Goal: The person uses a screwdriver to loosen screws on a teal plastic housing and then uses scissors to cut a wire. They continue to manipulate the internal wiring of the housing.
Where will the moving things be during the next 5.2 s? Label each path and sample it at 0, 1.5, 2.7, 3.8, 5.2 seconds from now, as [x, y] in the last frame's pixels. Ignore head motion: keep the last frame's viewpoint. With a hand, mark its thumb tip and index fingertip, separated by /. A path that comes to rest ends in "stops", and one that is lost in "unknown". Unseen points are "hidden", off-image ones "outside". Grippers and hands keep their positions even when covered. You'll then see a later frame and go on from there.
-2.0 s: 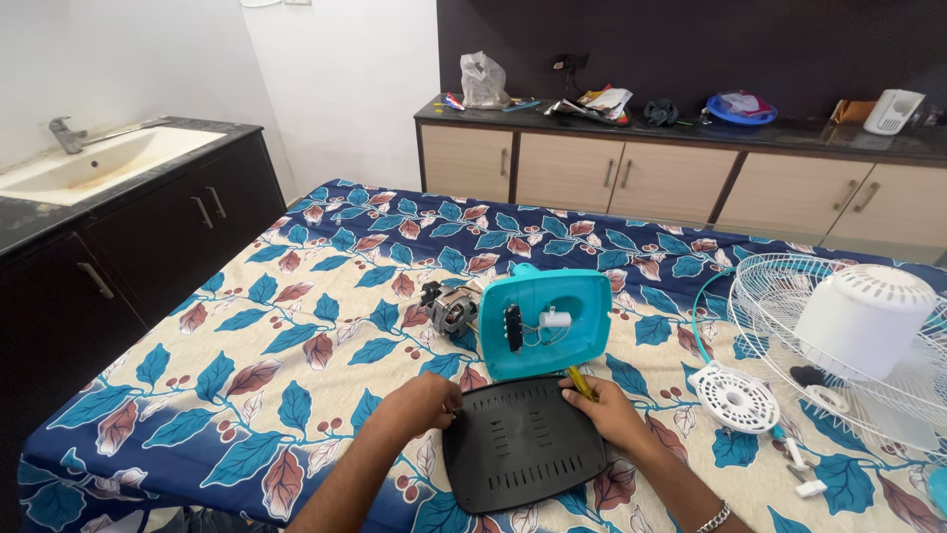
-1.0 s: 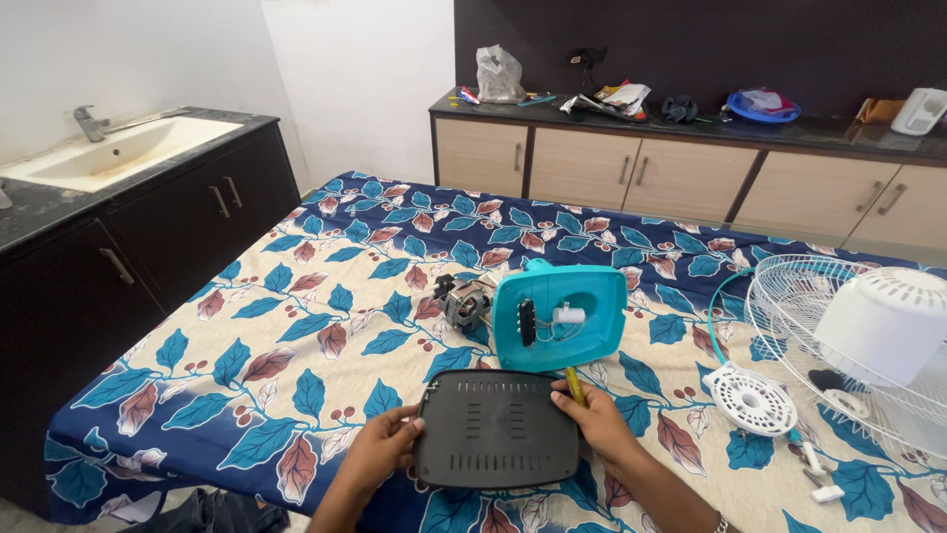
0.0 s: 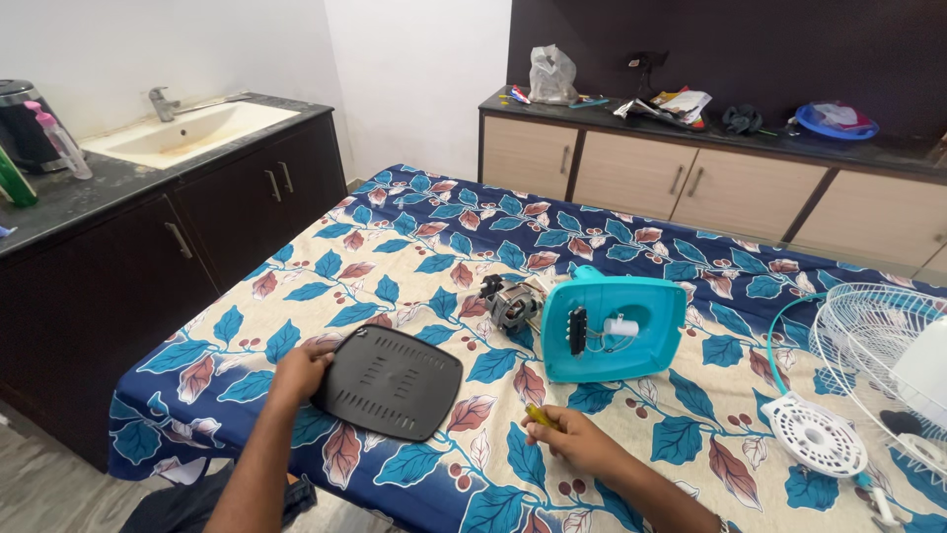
teal plastic fan housing: [613, 327] [611, 329] [613, 362] [625, 360] [631, 358]
yellow-handled screwdriver: [540, 419] [716, 370] [705, 369] [718, 370] [630, 382]
metal fan motor: [515, 305] [515, 305] [515, 304] [533, 304] [534, 305]
left hand: [331, 355]/[331, 347] [546, 353]/[538, 316] [518, 292]/[504, 306] [537, 293]/[502, 294] [599, 386]/[583, 331]
right hand: [531, 427]/[522, 425] [686, 366]/[691, 374] [664, 376]/[684, 350] [676, 377]/[691, 356] [616, 393]/[626, 379]

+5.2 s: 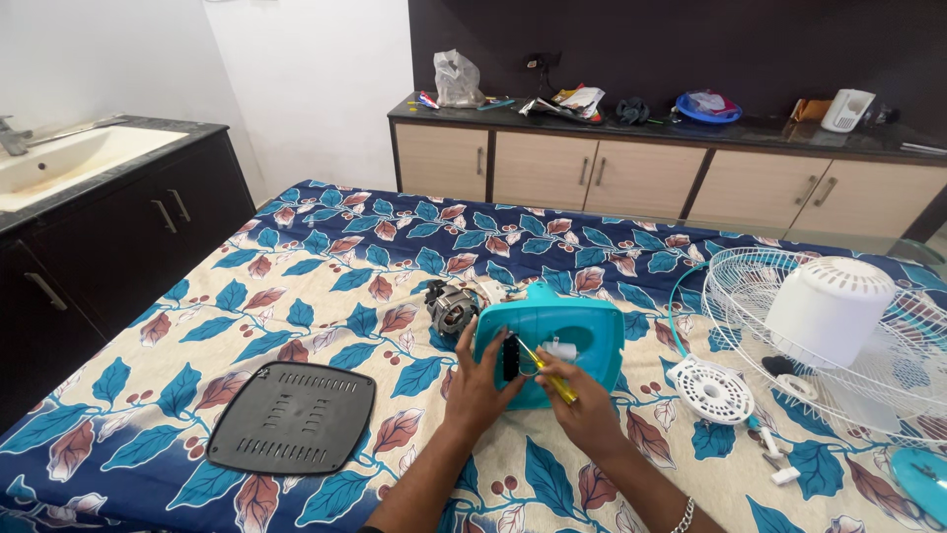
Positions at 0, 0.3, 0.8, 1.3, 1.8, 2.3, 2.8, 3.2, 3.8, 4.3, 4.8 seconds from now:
yellow-handled screwdriver: [550, 373] [543, 372] [542, 370] [535, 362] [522, 355] stops
left hand: [525, 381]/[503, 330] [531, 385]/[503, 332] [531, 384]/[503, 331] [522, 370]/[503, 331] [513, 347]/[503, 331] stops
right hand: [539, 385]/[546, 370] [537, 381]/[538, 367] [533, 380]/[540, 358] [528, 371]/[535, 355] [515, 379]/[517, 353] [527, 385]/[511, 374] [524, 386]/[519, 374] [521, 393]/[512, 379] [528, 388]/[520, 381] [516, 388]/[511, 374] [521, 393]/[515, 385]

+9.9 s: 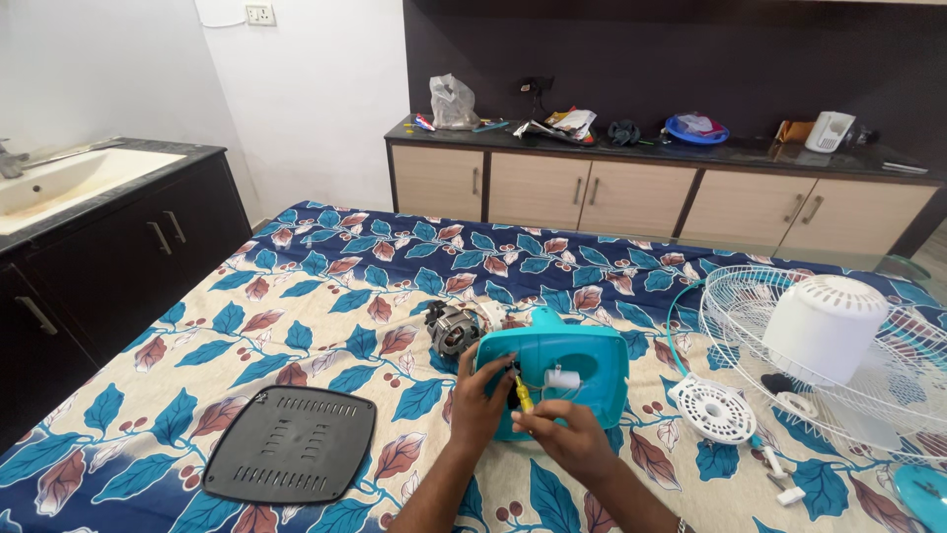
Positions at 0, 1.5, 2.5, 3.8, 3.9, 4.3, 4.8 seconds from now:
yellow-handled screwdriver: [524, 395] [525, 386] [525, 389] [523, 409] [524, 409] [585, 381] [608, 377]
left hand: [513, 375]/[513, 355] [517, 371]/[520, 352] [522, 371]/[524, 353] [391, 397]/[382, 385] [371, 408]/[364, 400] [368, 416]/[363, 410] [528, 384]/[527, 363]
right hand: [528, 428]/[518, 416] [528, 424]/[524, 410] [534, 424]/[518, 405] [521, 421]/[519, 402] [523, 421]/[521, 402] [583, 378]/[585, 367] [599, 380]/[611, 367]

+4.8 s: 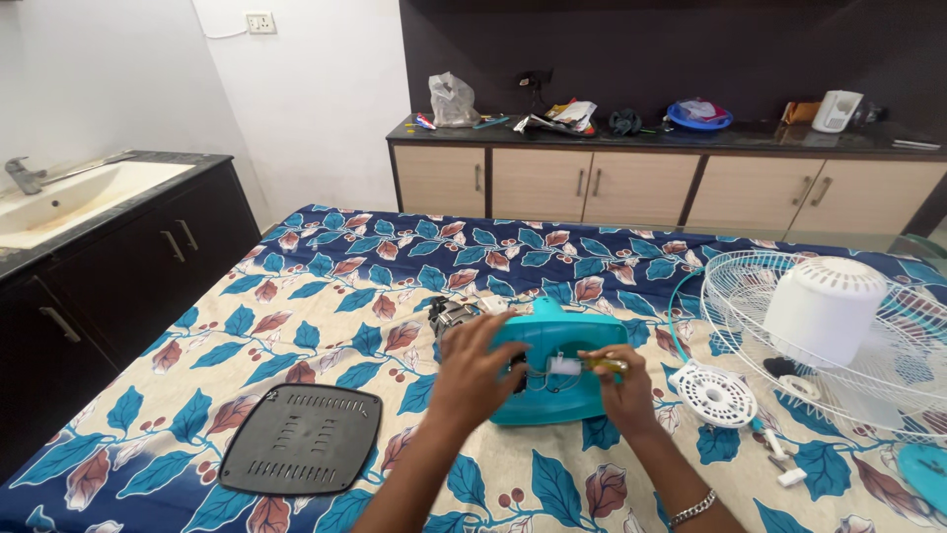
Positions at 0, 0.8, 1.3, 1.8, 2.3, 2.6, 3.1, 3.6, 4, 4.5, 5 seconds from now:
yellow-handled screwdriver: [605, 364] [574, 385] [566, 389] [569, 386] [567, 384] [557, 373] [551, 369] [547, 367] [547, 373] [550, 370] [557, 385]
left hand: [524, 373]/[523, 352] [540, 365]/[543, 345] [541, 364]/[543, 346] [542, 364]/[543, 348] [541, 364]/[542, 349] [545, 360]/[543, 354] [542, 359]/[546, 346] [540, 357]/[544, 343] [541, 355]/[545, 347] [546, 359]/[545, 355] [544, 364]/[547, 357]
right hand: [596, 368]/[608, 355] [555, 393]/[570, 382] [547, 397]/[562, 384] [551, 394]/[564, 381] [549, 392]/[563, 380] [549, 395]/[551, 378] [544, 393]/[544, 378] [550, 402]/[533, 394] [539, 406]/[535, 390] [551, 397]/[545, 382] [578, 373]/[536, 390]

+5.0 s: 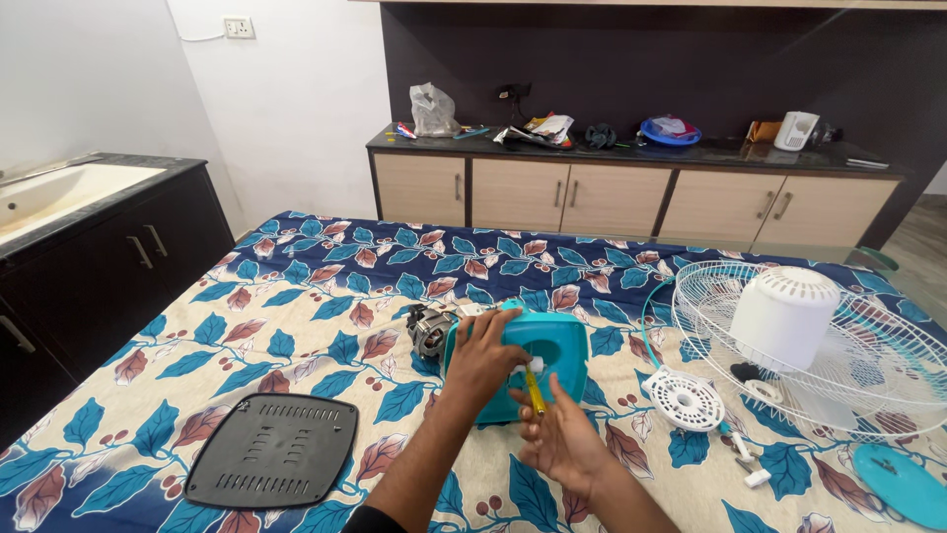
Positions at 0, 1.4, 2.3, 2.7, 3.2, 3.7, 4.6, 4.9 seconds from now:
yellow-handled screwdriver: [534, 391] [537, 378] [534, 359] [527, 364] [536, 371] [536, 379] [536, 372] [537, 370]
left hand: [522, 370]/[525, 363] [504, 327]/[528, 311] [518, 365]/[524, 348] stops
right hand: [555, 378]/[513, 397] [546, 378]/[527, 374] [536, 377]/[541, 356] [533, 379]/[526, 362] [530, 397]/[539, 385] [540, 398]/[531, 387] [534, 399]/[535, 377] [547, 401]/[543, 380]

